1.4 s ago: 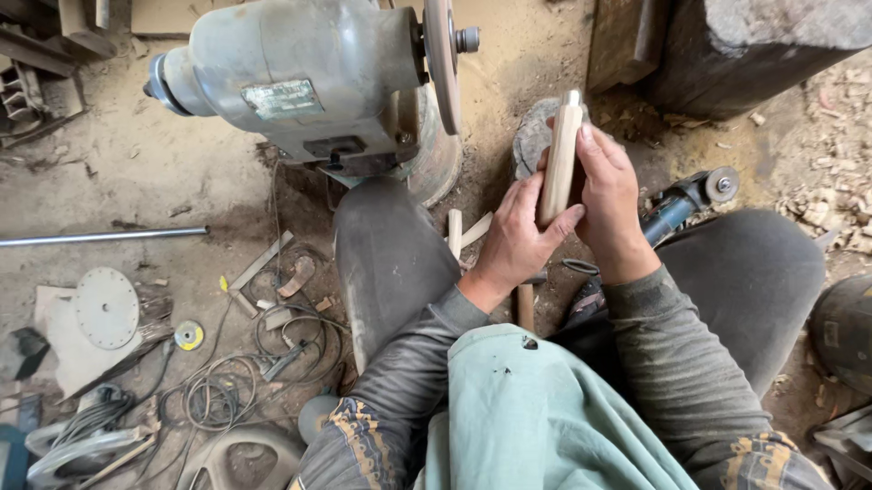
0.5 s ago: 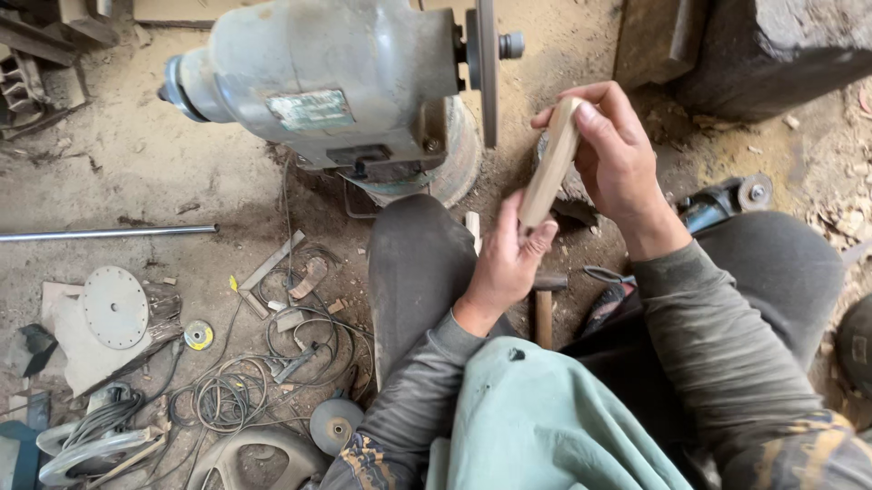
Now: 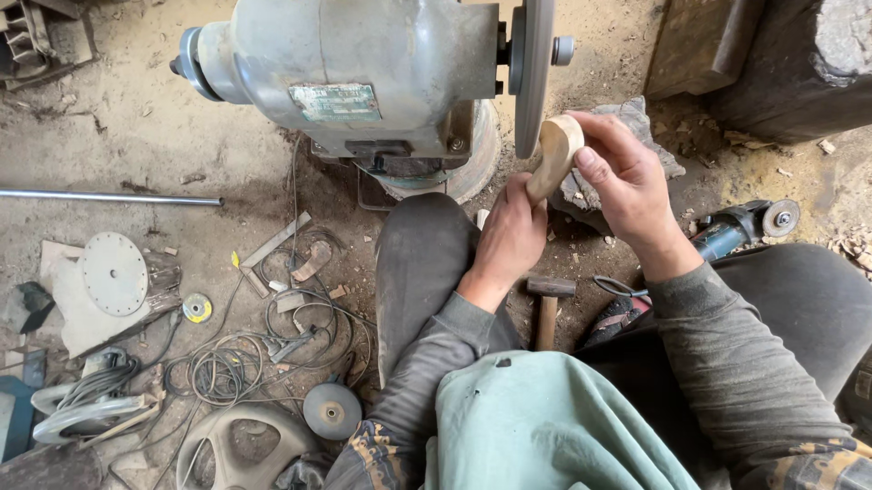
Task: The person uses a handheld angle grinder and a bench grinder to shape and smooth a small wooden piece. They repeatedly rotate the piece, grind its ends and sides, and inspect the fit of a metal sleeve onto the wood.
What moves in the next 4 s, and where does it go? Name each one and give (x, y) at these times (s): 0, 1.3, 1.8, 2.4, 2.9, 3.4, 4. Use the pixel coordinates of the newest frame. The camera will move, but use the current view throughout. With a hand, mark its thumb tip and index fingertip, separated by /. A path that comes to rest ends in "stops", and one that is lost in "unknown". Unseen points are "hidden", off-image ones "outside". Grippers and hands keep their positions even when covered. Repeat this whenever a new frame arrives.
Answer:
curved wooden handle with metal sleeve: (553, 158) (549, 163) (550, 155) (550, 140) (548, 119) (549, 109) (625, 146)
left hand: (541, 197)/(532, 178) (570, 216)/(569, 209) (565, 208)/(571, 207) (562, 197)/(571, 213) (559, 177)/(565, 202) (559, 162)/(566, 196) (580, 189)/(586, 185)
right hand: (578, 155)/(570, 120) (546, 124)/(564, 113) (554, 99)/(554, 105) (560, 78)/(561, 101) (562, 62)/(567, 81) (570, 56)/(576, 79) (632, 86)/(600, 109)

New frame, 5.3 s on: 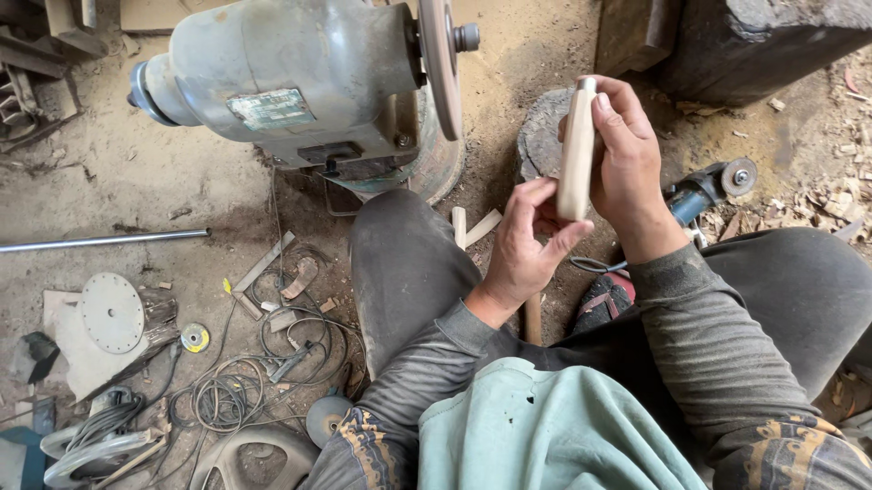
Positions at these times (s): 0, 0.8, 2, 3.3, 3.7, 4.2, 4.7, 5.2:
curved wooden handle with metal sleeve: (578, 152) (553, 126) (485, 95) (496, 100) (482, 104) (478, 98) (485, 103) (487, 103)
left hand: (583, 231)/(557, 186) (533, 171)/(523, 161) (485, 153)/(508, 166) (507, 164)/(499, 175) (497, 159)/(486, 170) (492, 153)/(492, 165) (498, 160)/(502, 177) (500, 153)/(502, 174)
right hand: (603, 93)/(582, 80) (621, 87)/(588, 100) (506, 28)/(494, 41) (527, 44)/(496, 50) (499, 55)/(483, 68) (497, 50)/(482, 53) (503, 46)/(492, 65) (507, 39)/(484, 64)

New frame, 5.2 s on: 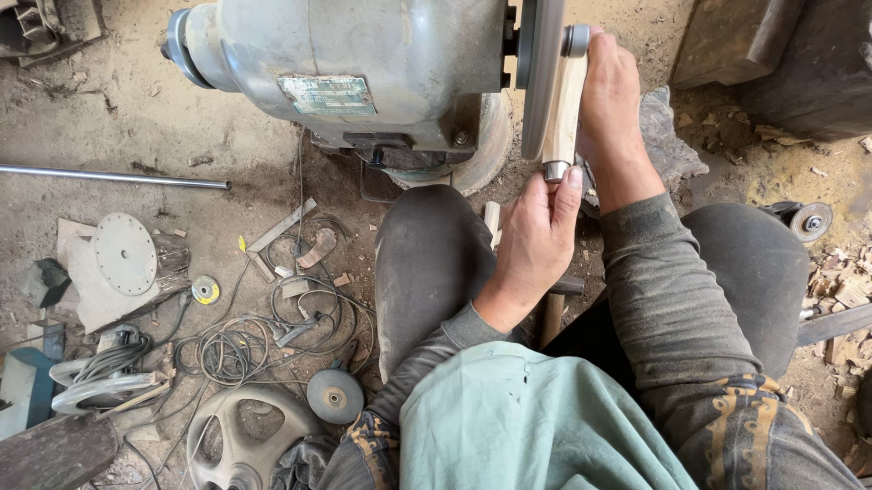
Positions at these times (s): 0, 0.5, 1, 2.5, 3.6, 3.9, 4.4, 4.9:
curved wooden handle with metal sleeve: (565, 109) (565, 105) (560, 100) (569, 103) (567, 90) (559, 91) (637, 141) (629, 174)
left hand: (578, 177)/(569, 196) (575, 167)/(573, 184) (562, 163)/(574, 202) (578, 174)/(581, 202) (569, 164)/(578, 196) (551, 160)/(563, 207) (622, 226)/(601, 182) (601, 218)/(625, 202)
right hand: (602, 33)/(567, 57) (603, 23)/(573, 59) (596, 5)/(587, 16) (610, 25)/(592, 53) (623, 12)/(602, 37) (610, 12)/(602, 31) (711, 74)/(677, 52) (697, 121)/(660, 109)

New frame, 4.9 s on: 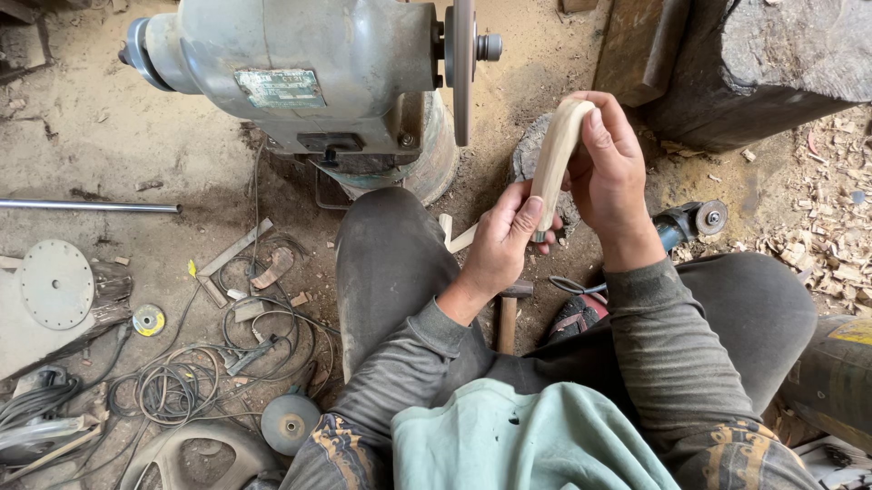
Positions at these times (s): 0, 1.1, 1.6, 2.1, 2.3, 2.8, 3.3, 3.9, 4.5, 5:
curved wooden handle with metal sleeve: (555, 162) (490, 125) (495, 101) (501, 116) (533, 129) (583, 177) (563, 147) (511, 132) (554, 156) (589, 144)
left hand: (536, 200)/(556, 189) (505, 174)/(511, 197) (499, 148)/(506, 187) (504, 174)/(507, 210) (518, 187)/(524, 194) (588, 221)/(580, 201) (557, 199)/(546, 157) (522, 138)/(543, 119) (537, 156)/(554, 135) (554, 175)/(558, 149)
right hand: (598, 113)/(571, 108) (519, 61)/(509, 80) (534, 31)/(522, 52) (542, 47)/(532, 66) (593, 75)/(567, 73) (632, 143)/(606, 128) (549, 175)/(570, 160) (521, 157)/(529, 127) (552, 191)/(547, 137) (637, 108)/(623, 86)

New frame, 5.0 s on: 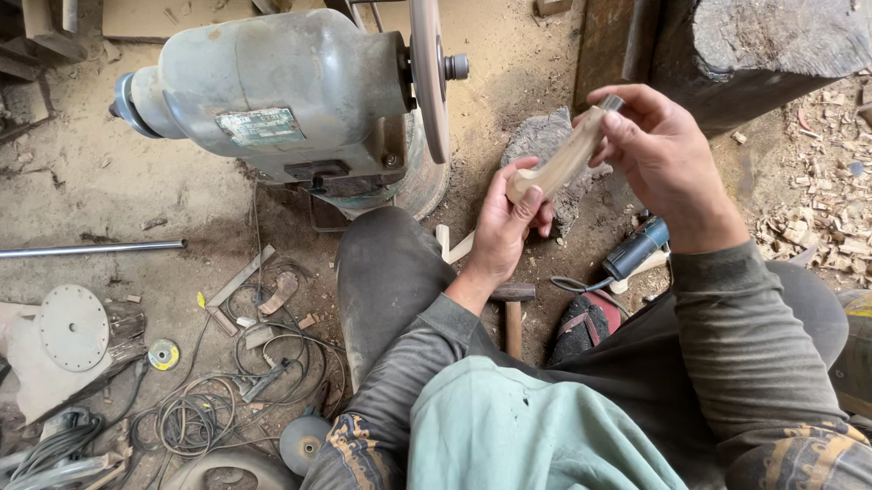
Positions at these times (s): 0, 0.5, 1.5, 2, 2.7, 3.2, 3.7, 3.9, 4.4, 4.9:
curved wooden handle with metal sleeve: (567, 157) (528, 140) (477, 124) (469, 154) (490, 214) (508, 212) (517, 210) (534, 223) (544, 234) (514, 203)
left hand: (535, 190)/(539, 161) (526, 186)/(522, 171) (477, 172)/(482, 166) (472, 199)/(482, 188) (459, 254)/(517, 259) (499, 251)/(512, 226) (513, 248)/(520, 234) (492, 233)/(494, 217) (497, 237)/(504, 219) (513, 231)/(522, 209)
right hand: (609, 119)/(593, 97) (552, 97)/(541, 68) (485, 78)/(485, 56) (470, 108)/(472, 86) (517, 193)/(522, 147) (514, 195)/(524, 147) (523, 196)/(502, 192) (530, 215)/(518, 200) (555, 240)/(535, 214) (511, 211)/(520, 179)

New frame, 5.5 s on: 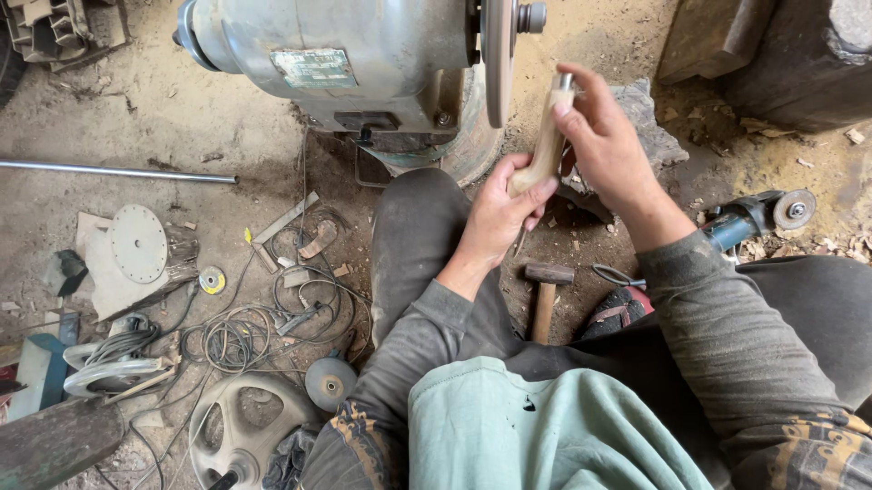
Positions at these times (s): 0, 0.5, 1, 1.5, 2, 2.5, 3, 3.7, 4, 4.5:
curved wooden handle with metal sleeve: (548, 140) (545, 104) (533, 93) (530, 107) (528, 126) (528, 131) (525, 132) stops
left hand: (550, 179)/(543, 160) (539, 147)/(524, 139) (523, 138)/(521, 139) (515, 150)/(527, 148) (514, 168)/(523, 167) (534, 182)/(504, 166) (530, 181)/(505, 166) (521, 181)/(517, 180) (515, 182)/(515, 181) (504, 178)/(528, 173)
right hand: (561, 111)/(562, 68) (568, 52)/(560, 25) (550, 35)/(554, 12) (536, 53)/(547, 41) (544, 76)/(548, 45) (556, 89)/(548, 57) (548, 86)/(540, 64) (539, 83)/(543, 65) stops

